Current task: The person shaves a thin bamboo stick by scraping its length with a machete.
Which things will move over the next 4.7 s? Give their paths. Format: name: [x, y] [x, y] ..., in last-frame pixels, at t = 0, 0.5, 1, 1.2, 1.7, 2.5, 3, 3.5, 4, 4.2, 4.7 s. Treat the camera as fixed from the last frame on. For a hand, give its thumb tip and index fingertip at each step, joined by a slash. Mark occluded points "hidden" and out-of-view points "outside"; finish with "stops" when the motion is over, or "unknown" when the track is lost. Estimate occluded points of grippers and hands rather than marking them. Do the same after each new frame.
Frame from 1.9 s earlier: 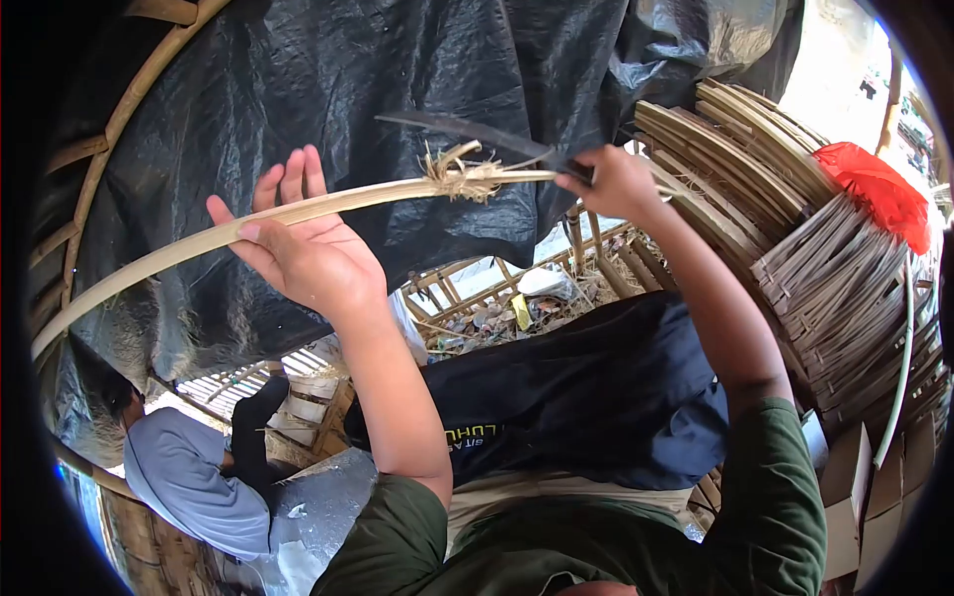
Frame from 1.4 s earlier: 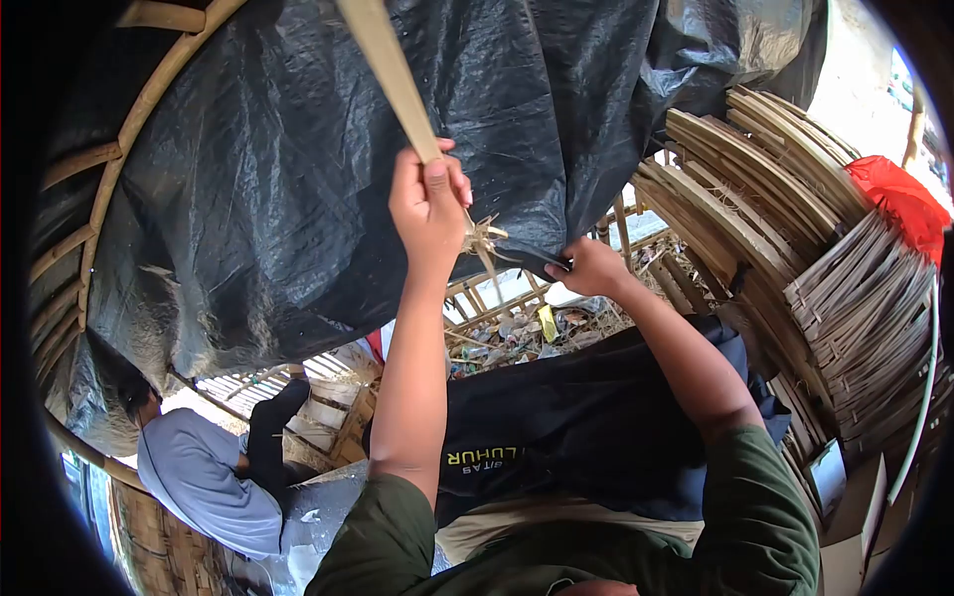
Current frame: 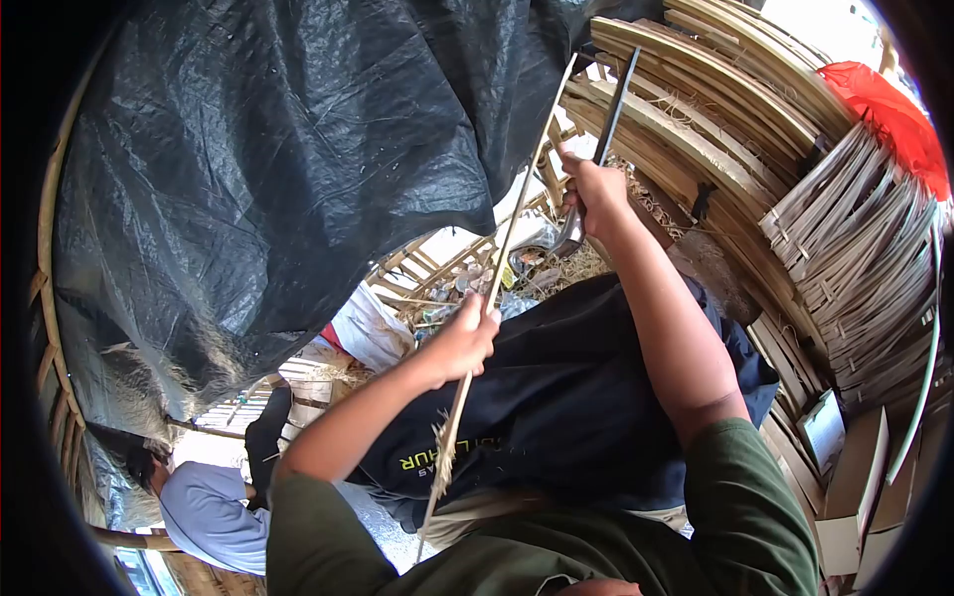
thin bamboo stick: [487, 308] [493, 300] [451, 321] [456, 342] [426, 360] [410, 375] [417, 351] [428, 333] [435, 338] [435, 343] [440, 346]
dark-bladed machete: [605, 142] [519, 187] [541, 185] [558, 165] [423, 184] [390, 270] [425, 298] [409, 329] [417, 342] [433, 287] [433, 278]
left hand: [499, 313]/[495, 322] [476, 291]/[505, 314] [445, 307]/[455, 332] [452, 324]/[461, 346] [418, 354]/[426, 375] [408, 336]/[412, 356] [416, 330]/[419, 342] [427, 334]/[432, 346] [433, 336]/[439, 350] [434, 337]/[441, 353] [437, 340]/[443, 357]
right hand: [559, 149]/[571, 173] [492, 221]/[496, 234] [506, 202]/[507, 223] [512, 198]/[520, 212] [479, 258]/[488, 254] [451, 299]/[483, 288] [463, 297]/[486, 288] [448, 314]/[476, 295] [454, 319]/[480, 300] [460, 287]/[487, 270] [466, 285]/[493, 274]

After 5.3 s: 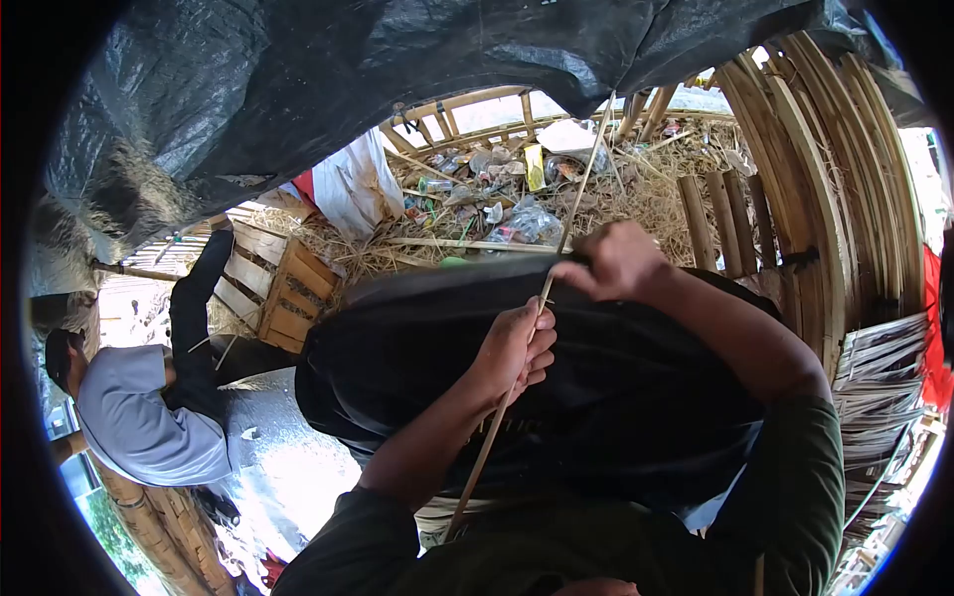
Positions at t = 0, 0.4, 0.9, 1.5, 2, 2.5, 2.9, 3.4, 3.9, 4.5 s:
thin bamboo stick: [541, 305] [542, 306] [539, 313] [551, 317] [552, 328] [542, 330] [526, 355] [514, 395] [485, 412] [494, 392]
dark-bladed machete: [484, 273] [497, 251] [565, 165] [563, 186] [624, 149] [626, 149] [564, 189] [570, 150] [544, 170] [436, 427]
left hand: [537, 297]/[542, 331] [537, 302]/[539, 339] [537, 310]/[539, 347] [547, 316]/[546, 355] [543, 322]/[541, 361] [536, 322]/[534, 362] [511, 373]/[511, 414] [486, 426]/[494, 460] [468, 427]/[480, 462] [480, 396]/[495, 428]
right hand: [561, 259]/[600, 254] [587, 227]/[616, 226] [606, 199]/[630, 204] [638, 185]/[663, 188] [658, 170]/[680, 173] [670, 169]/[695, 171] [636, 193]/[655, 184] [614, 186]/[641, 189] [616, 194]/[643, 192] [519, 414]/[556, 374]

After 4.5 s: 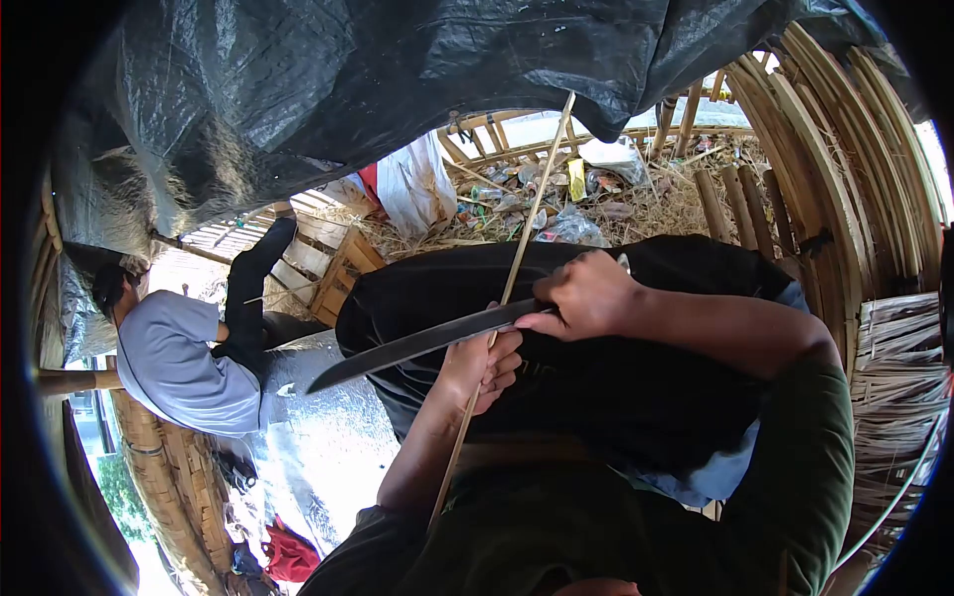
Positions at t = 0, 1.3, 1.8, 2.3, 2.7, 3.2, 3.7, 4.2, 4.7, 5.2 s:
thin bamboo stick: [505, 298] [517, 263] [516, 251] [512, 257] [511, 259] [515, 257] [504, 251] [506, 262] stops
dark-bladed machete: [455, 331] [480, 163] [443, 254] [447, 288] [448, 281] [453, 289] [451, 273] [472, 222] [454, 280] [487, 192]
left hand: [494, 302]/[503, 330] [518, 250]/[524, 264] [505, 266]/[525, 257] [497, 263]/[525, 255] [498, 266]/[523, 255] [506, 272]/[528, 257] [495, 268]/[510, 259] [502, 273]/[522, 255] [496, 267]/[518, 258] [501, 265]/[524, 260]
right hand: [525, 321]/[562, 299] [555, 206]/[592, 243] [528, 262]/[563, 270] [522, 285]/[550, 263] [524, 272]/[558, 259] [529, 262]/[556, 254] [521, 270]/[551, 259] [530, 247]/[559, 239] [522, 262]/[554, 257] [538, 237]/[569, 233]

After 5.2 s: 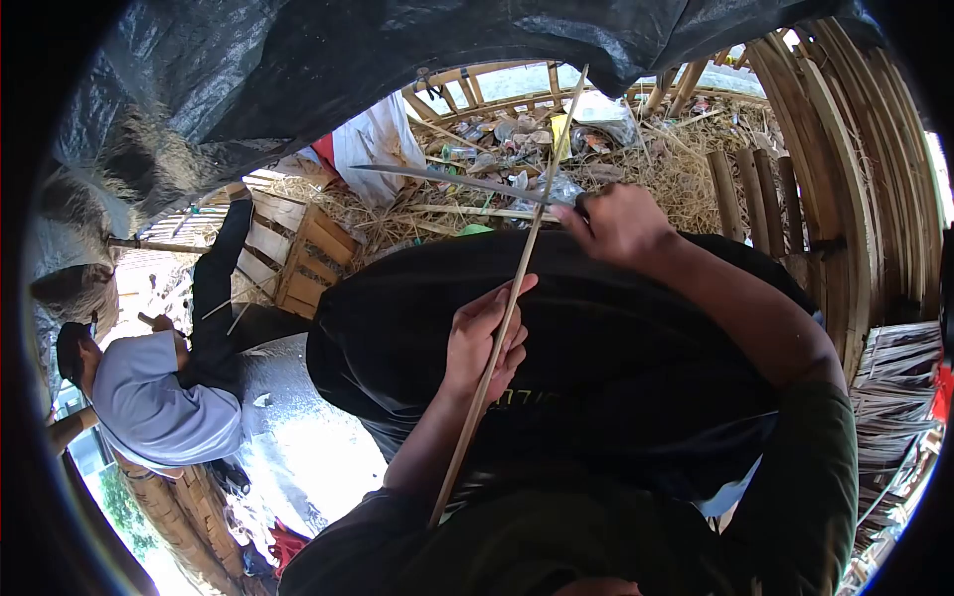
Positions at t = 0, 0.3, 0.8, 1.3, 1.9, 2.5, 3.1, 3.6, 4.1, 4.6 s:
dark-bladed machete: [477, 183] [447, 311] [445, 281] [450, 287] [448, 300] [477, 208] [446, 274] [449, 260] [467, 250] [447, 260]
left hand: [503, 291]/[530, 279] [503, 295]/[521, 279] [488, 288]/[510, 284] [483, 286]/[504, 299] [501, 293]/[524, 282] [502, 286]/[532, 279] [498, 286]/[531, 283] [493, 283]/[528, 279] [500, 285]/[533, 282] [502, 270]/[517, 290]
right hand: [548, 247]/[584, 237] [533, 307]/[563, 278] [535, 292]/[570, 275] [533, 289]/[560, 263] [533, 278]/[572, 265] [551, 245]/[590, 240] [538, 273]/[569, 256] [535, 276]/[572, 258] [548, 251]/[581, 236] [533, 276]/[553, 253]

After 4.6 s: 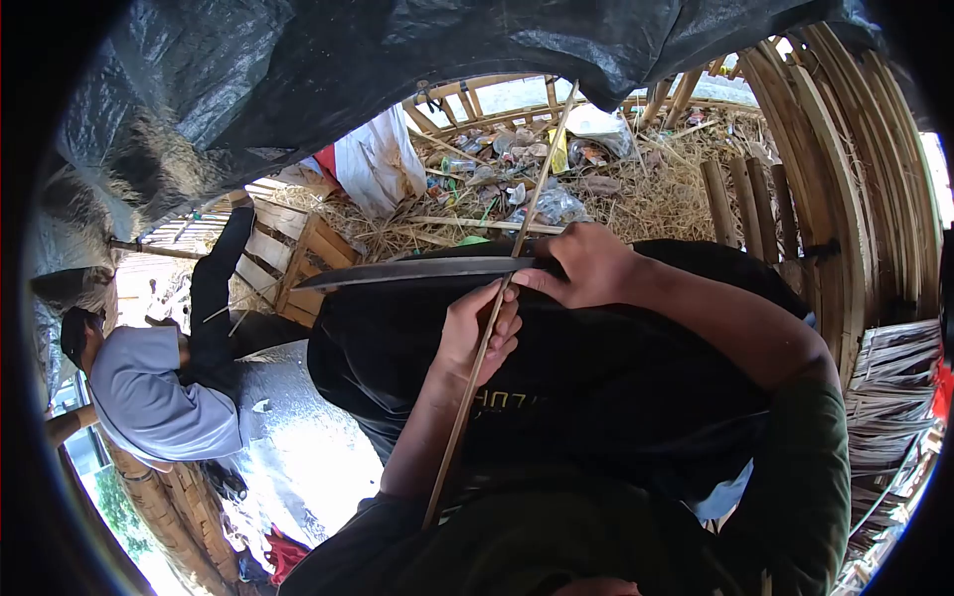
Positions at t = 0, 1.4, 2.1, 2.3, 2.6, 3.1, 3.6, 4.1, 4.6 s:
thin bamboo stick: [501, 294] [526, 306] [528, 309] [533, 312] [536, 306] [574, 334] [537, 313] [531, 304] [508, 299]
dark-bladed machete: [444, 267] [497, 231] [513, 236] [468, 303] [460, 325] [546, 177] [469, 296] [479, 271] [468, 273]
left hand: [497, 277]/[511, 296] [530, 283]/[543, 292] [523, 300]/[552, 303] [530, 309]/[530, 335] [533, 311]/[537, 336] [560, 326]/[565, 351] [530, 311]/[536, 332] [524, 304]/[527, 321] [506, 296]/[509, 308]
right hand: [527, 282]/[547, 261] [577, 277]/[611, 276] [577, 265]/[618, 277] [551, 314]/[594, 310] [547, 327]/[591, 310] [597, 208]/[642, 214] [553, 290]/[606, 281] [556, 281]/[600, 270] [547, 282]/[597, 276]

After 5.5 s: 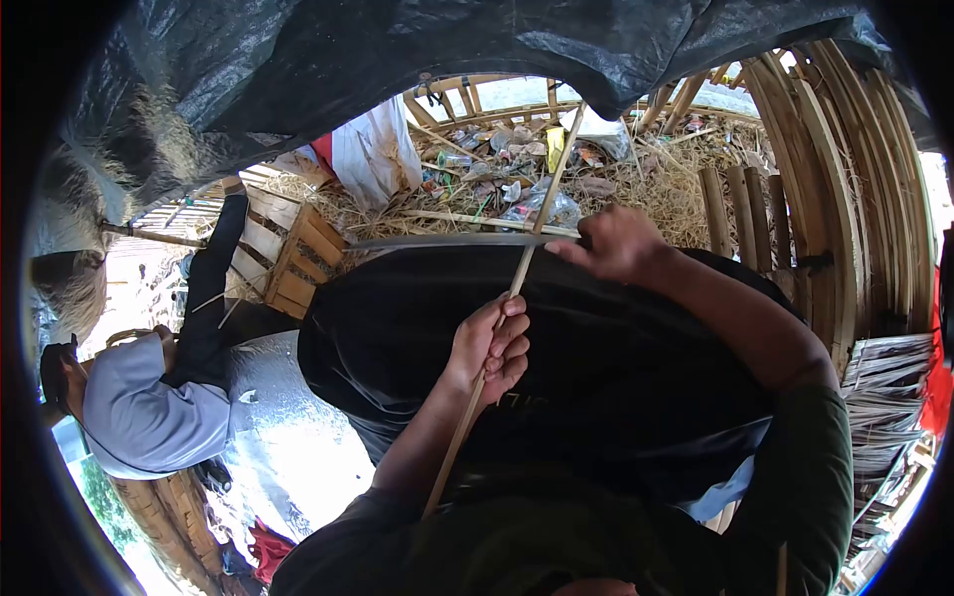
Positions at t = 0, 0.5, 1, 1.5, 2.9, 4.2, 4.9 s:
thin bamboo stick: [510, 302] [513, 297] [514, 298] [519, 297] [527, 299] [502, 289] [501, 285]
dark-bladed machete: [480, 238] [466, 284] [478, 251] [478, 250] [560, 156] [466, 279] [481, 239]
right hand: [549, 262]/[595, 255] [546, 272]/[596, 264] [548, 265]/[593, 264] [550, 259]/[599, 259] [603, 205]/[631, 194] [554, 269]/[583, 258] [562, 242]/[593, 232]

